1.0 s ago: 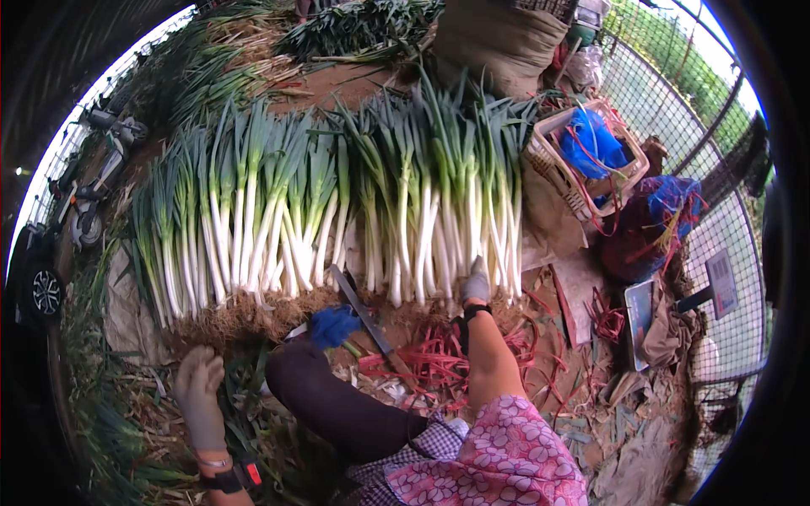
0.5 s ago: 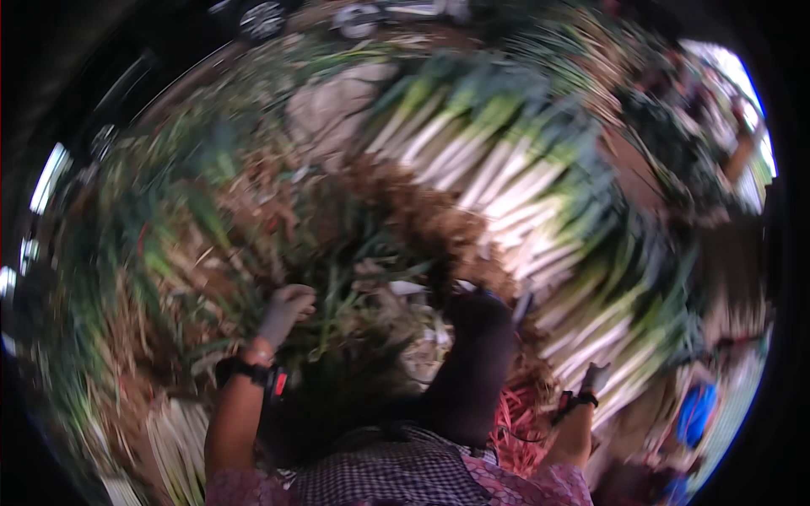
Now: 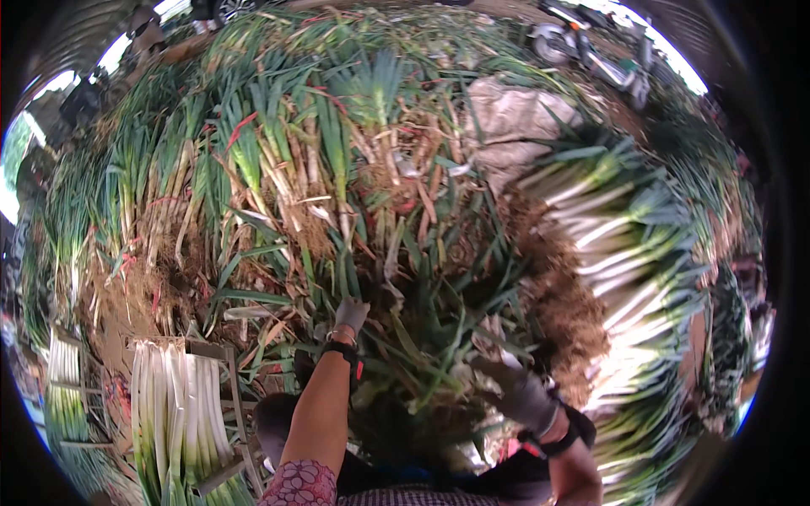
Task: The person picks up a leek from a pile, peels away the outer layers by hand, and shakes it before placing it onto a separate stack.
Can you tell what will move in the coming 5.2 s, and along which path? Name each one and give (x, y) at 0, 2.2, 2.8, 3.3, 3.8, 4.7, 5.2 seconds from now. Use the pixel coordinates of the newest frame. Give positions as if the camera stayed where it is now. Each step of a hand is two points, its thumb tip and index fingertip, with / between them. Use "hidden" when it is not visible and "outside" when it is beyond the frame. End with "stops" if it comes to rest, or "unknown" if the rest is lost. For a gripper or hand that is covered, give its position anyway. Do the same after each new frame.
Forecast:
leek with long green leaves and white stalk: hidden (425, 309) (332, 289) (361, 330) (350, 317) (376, 313) (352, 266)
left hand: (363, 309)/(358, 304) (462, 345)/(462, 351) (330, 299)/(334, 284) (345, 312)/(366, 306) (334, 312)/(355, 297) (385, 331)/(393, 314) (354, 310)/(353, 268)
right hand: (481, 394)/(481, 366) (447, 379)/(447, 368) (410, 362)/(409, 347) (365, 355)/(377, 330) (370, 354)/(371, 345) (398, 340)/(402, 334) (447, 384)/(454, 371)

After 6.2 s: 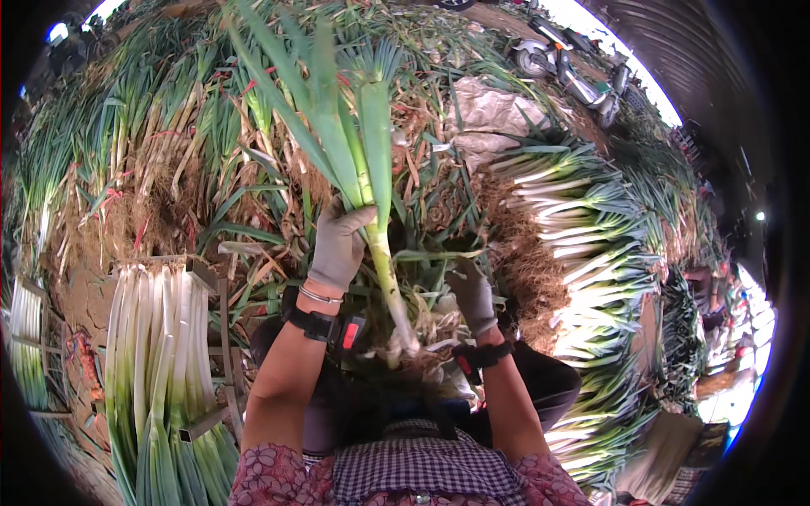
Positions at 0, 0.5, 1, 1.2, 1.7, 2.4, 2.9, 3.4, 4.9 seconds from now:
leek with long green leaves and white stalk: (370, 221) (384, 220) (381, 221) (362, 214) (330, 196) (344, 202) (340, 209) (359, 209) (314, 195)
left hand: (370, 205)/(370, 188) (387, 226)/(394, 202) (387, 231)/(388, 204) (365, 212)/(368, 193) (332, 194)/(335, 184) (354, 207)/(356, 194) (342, 204)/(345, 197) (361, 215)/(372, 203) (291, 187)/(321, 180)
right hand: (435, 273)/(444, 251) (401, 263)/(413, 244) (399, 261)/(407, 254) (406, 292)/(412, 287) (461, 315)/(464, 299) (392, 283)/(408, 241) (383, 260)/(394, 249) (358, 201)/(364, 163) (468, 258)/(462, 265)

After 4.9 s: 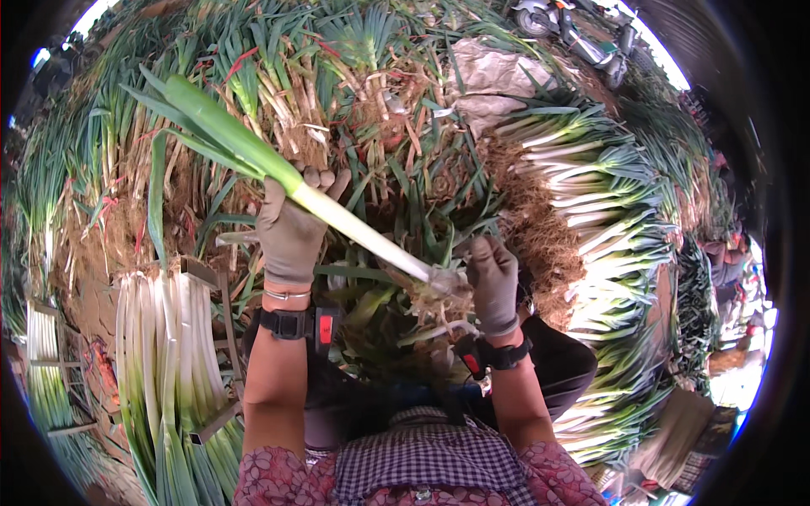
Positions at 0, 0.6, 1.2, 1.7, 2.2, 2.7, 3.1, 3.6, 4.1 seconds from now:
leek with long green leaves and white stalk: (292, 186) (310, 194) (334, 203) (324, 213) (273, 183) (264, 193) (288, 190) (269, 181) (285, 175)
left hand: (266, 180)/(300, 168) (305, 183)/(314, 179) (327, 207)/(338, 187) (313, 220)/(323, 193) (264, 171)/(276, 164) (273, 173)/(275, 176) (295, 170)/(300, 177) (283, 166)/(288, 176) (262, 171)/(291, 156)
right hand: (473, 240)/(467, 247) (376, 229)/(392, 218) (407, 230)/(419, 227) (471, 257)/(481, 257) (416, 278)/(416, 251) (475, 312)/(481, 315) (399, 281)/(401, 238) (519, 289)/(516, 275) (456, 280)/(451, 268)

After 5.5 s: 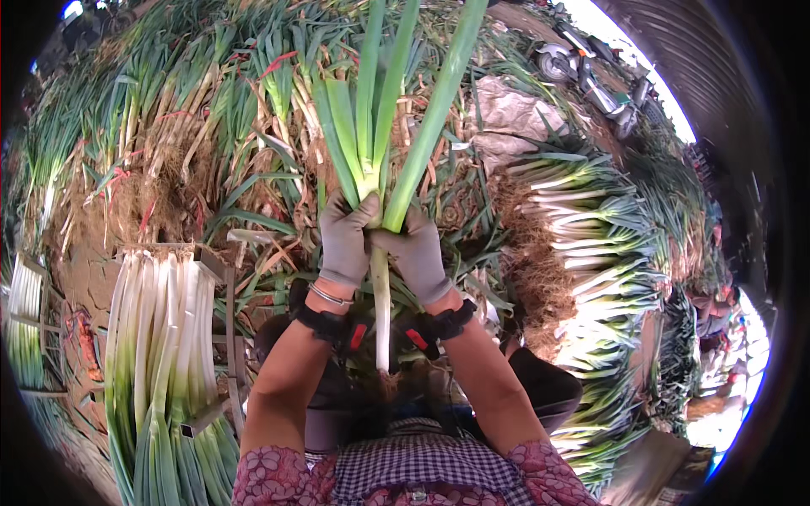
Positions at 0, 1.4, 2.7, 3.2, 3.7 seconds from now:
leek with long green leaves and white stalk: (372, 202) (320, 183) (348, 193) (272, 188) (271, 173)
left hand: (374, 195)/(371, 179) (293, 182)/(326, 152) (319, 171)/(362, 160) (245, 174)/(296, 146) (266, 154)/(289, 152)
right hand: (374, 232)/(376, 210) (434, 273)/(448, 238) (378, 227)/(379, 222) (480, 294)/(482, 296) (408, 303)/(409, 284)

